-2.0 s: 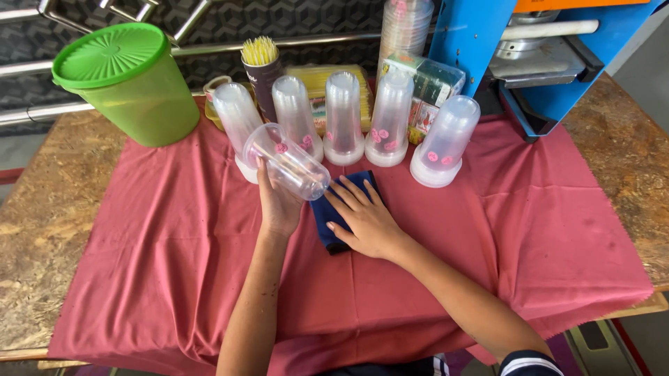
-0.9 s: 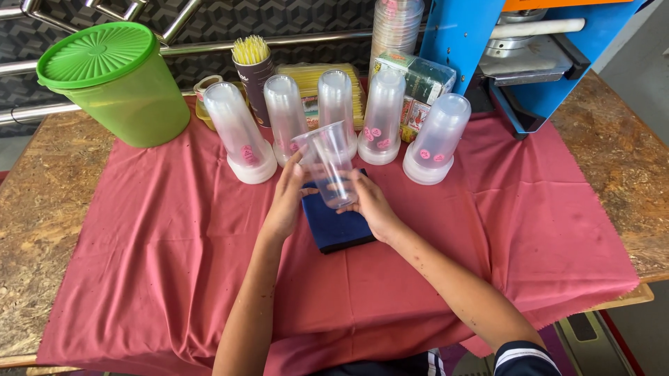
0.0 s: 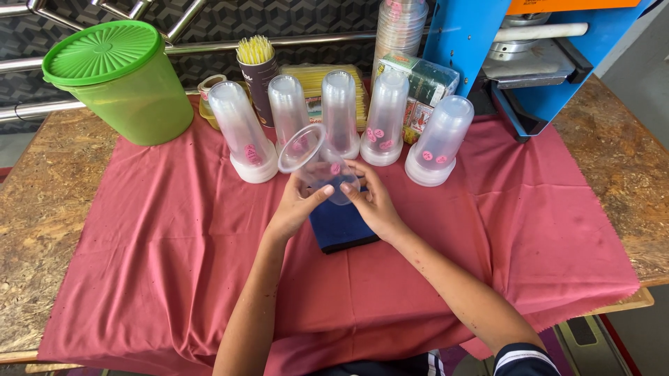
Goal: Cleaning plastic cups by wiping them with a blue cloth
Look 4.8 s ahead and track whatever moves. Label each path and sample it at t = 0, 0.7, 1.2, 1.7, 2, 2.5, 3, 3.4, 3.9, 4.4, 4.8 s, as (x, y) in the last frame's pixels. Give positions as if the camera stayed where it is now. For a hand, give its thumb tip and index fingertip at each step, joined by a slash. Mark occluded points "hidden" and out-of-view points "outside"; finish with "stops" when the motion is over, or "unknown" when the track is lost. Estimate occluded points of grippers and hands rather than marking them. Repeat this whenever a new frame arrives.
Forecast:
clear plastic cup with pink sticker: (319, 165) (317, 180) (311, 186) (318, 178) (314, 175) (307, 153) (180, 225) (77, 268) (66, 289) stops
left hand: (335, 188)/(320, 155) (341, 203)/(322, 147) (345, 215)/(334, 164) (340, 202)/(343, 177) (336, 202)/(335, 171) (327, 188)/(294, 166) (167, 274)/(149, 258) (91, 255)/(15, 252) (85, 265)/(2, 281) (147, 240)/(66, 238) (395, 208)/(382, 180)
right hand: (341, 185)/(346, 159) (335, 195)/(335, 176) (339, 195)/(335, 170) (351, 179)/(339, 172) (351, 180)/(338, 171) (352, 181)/(343, 167) (349, 184)/(339, 172) (348, 184)/(337, 171) (345, 186)/(337, 175) (356, 177)/(350, 167) (428, 141)/(459, 134)

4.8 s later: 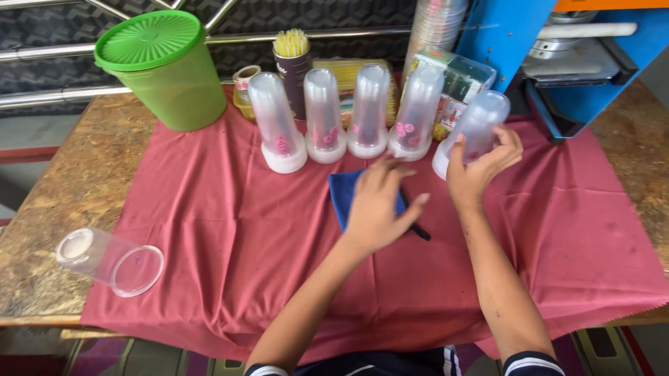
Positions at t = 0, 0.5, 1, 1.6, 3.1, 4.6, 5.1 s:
stack of clear plastic cups: (471, 134) (470, 142) (442, 151) (443, 157) (446, 156) stops
left hand: (425, 199)/(413, 171) (447, 196)/(414, 151) (435, 186)/(397, 147) (427, 183)/(398, 152) (419, 173)/(413, 158) (398, 159)/(397, 155) (404, 169)/(404, 154)
right hand: (460, 136)/(494, 129) (469, 128)/(507, 121) (465, 129)/(452, 130) (464, 130)/(463, 126) (456, 135)/(461, 121) (443, 138)/(451, 125) (435, 141)/(452, 124)

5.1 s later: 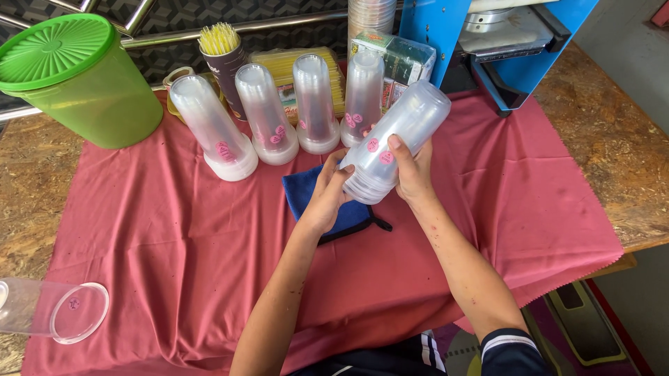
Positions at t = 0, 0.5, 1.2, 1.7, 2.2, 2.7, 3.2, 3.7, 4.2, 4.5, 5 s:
stack of clear plastic cups: (395, 143) (398, 143) (394, 147) (391, 148) (393, 140) (391, 149) (393, 151) (386, 148) (408, 142) (413, 140) (416, 140)
left hand: (354, 165)/(354, 148) (345, 155)/(358, 150) (347, 165)/(355, 156) (343, 162)/(373, 164) (365, 170)/(343, 146) (361, 173)/(343, 146) (346, 166)/(350, 157) (374, 184)/(338, 146) (373, 178)/(344, 135) (361, 173)/(350, 141) (368, 178)/(368, 167)
right hand: (377, 134)/(394, 113) (393, 131)/(395, 111) (376, 144)/(389, 117) (379, 147)/(385, 121) (394, 126)/(394, 112) (399, 128)/(392, 116) (384, 133)/(390, 114) (419, 111)/(426, 106) (452, 108)/(437, 110) (462, 107)/(466, 105) (457, 110)/(481, 95)

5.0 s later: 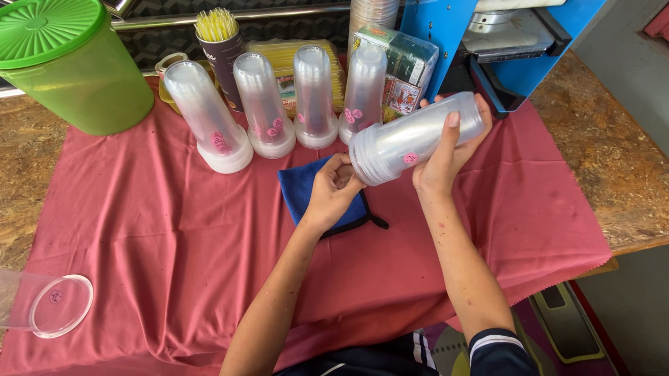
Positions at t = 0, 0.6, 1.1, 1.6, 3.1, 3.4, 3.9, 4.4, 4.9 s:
stack of clear plastic cups: (416, 139) (411, 143) (393, 128) (386, 141) (362, 124) (376, 151) (394, 164) (395, 160) (397, 157)
short stack of clear plastic cups: hidden hidden hidden hidden (444, 119) (455, 115) (491, 130) (402, 161) (393, 173)
left hand: (366, 176)/(366, 165) (353, 183)/(358, 172) (342, 159)/(349, 162) (376, 175)/(324, 129) (336, 154)/(332, 148) (395, 192)/(360, 151) (401, 203)/(370, 158) (330, 192)/(326, 129) (324, 157)/(358, 147)
right hand: (460, 110)/(484, 96) (434, 127)/(474, 92) (389, 121)/(412, 109) (399, 117)/(389, 120) (475, 114)/(445, 97) (470, 115)/(439, 95) (523, 149)/(492, 93) (387, 171)/(412, 124) (356, 183)/(406, 144)

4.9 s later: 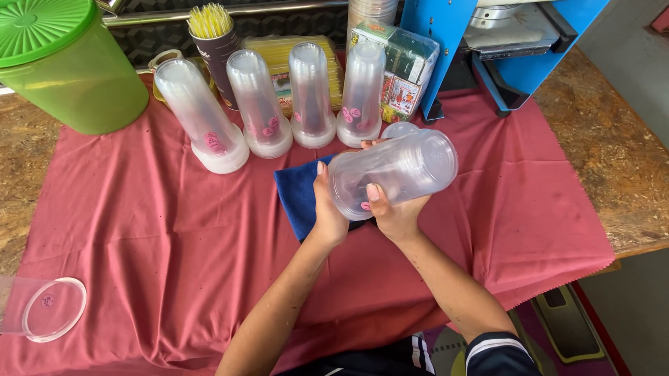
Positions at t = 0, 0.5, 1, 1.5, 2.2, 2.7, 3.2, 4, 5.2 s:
stack of clear plastic cups: (397, 157) (397, 157) hidden hidden hidden (387, 167) (428, 163) (459, 168) (407, 152)
short stack of clear plastic cups: (392, 173) (392, 174) (382, 174) (373, 180) (367, 167) (314, 116) (367, 137) (409, 141) (404, 144)
left hand: (321, 157)/(357, 146) (324, 147)/(373, 153) (332, 150)/(376, 163) (344, 158)/(377, 170) (321, 146)/(359, 150) (288, 138)/(323, 128) (364, 168)/(345, 149) (404, 174)/(385, 154) (348, 124)/(362, 122)
right hand: (354, 184)/(405, 144) (353, 183)/(396, 139) (349, 186)/(381, 136) (354, 177)/(378, 127) (346, 177)/(376, 124) (378, 128)/(407, 98) (467, 99)/(453, 111) (553, 112)/(492, 118) (435, 129)/(456, 108)

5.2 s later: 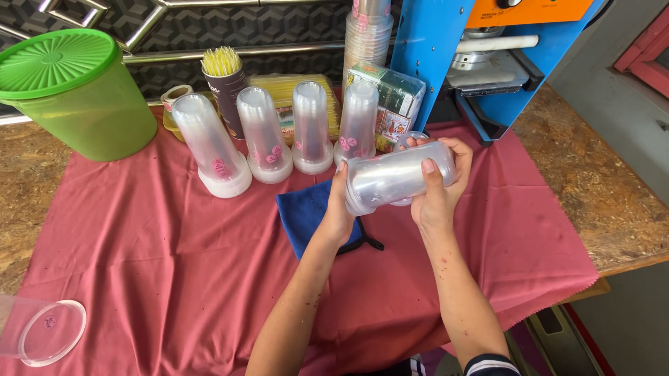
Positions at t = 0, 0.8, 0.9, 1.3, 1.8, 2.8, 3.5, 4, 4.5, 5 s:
stack of clear plastic cups: (401, 178) (408, 176) (424, 172) (500, 154) (412, 146) hidden (398, 164) stops
clear plastic cup: hidden (361, 189) (364, 187) (339, 156) (336, 146) (393, 161) (399, 169) (399, 173) (401, 162) (442, 156)
left hand: (347, 153)/(359, 150) (329, 152)/(361, 169) (328, 153)/(360, 168) (281, 159)/(334, 152) (291, 162)/(321, 150) (340, 166)/(354, 167) (354, 185)/(359, 187) (354, 191)/(358, 192) (346, 178)/(357, 181) (352, 177)/(358, 174)
right hand: (425, 157)/(444, 139) (446, 174)/(461, 140) (474, 168)/(484, 139) (557, 172)/(570, 162) (392, 126)/(418, 102) (390, 164)/(459, 122) (393, 175)/(454, 120) (395, 185)/(454, 127) (397, 168)/(451, 115) (420, 166)/(521, 154)

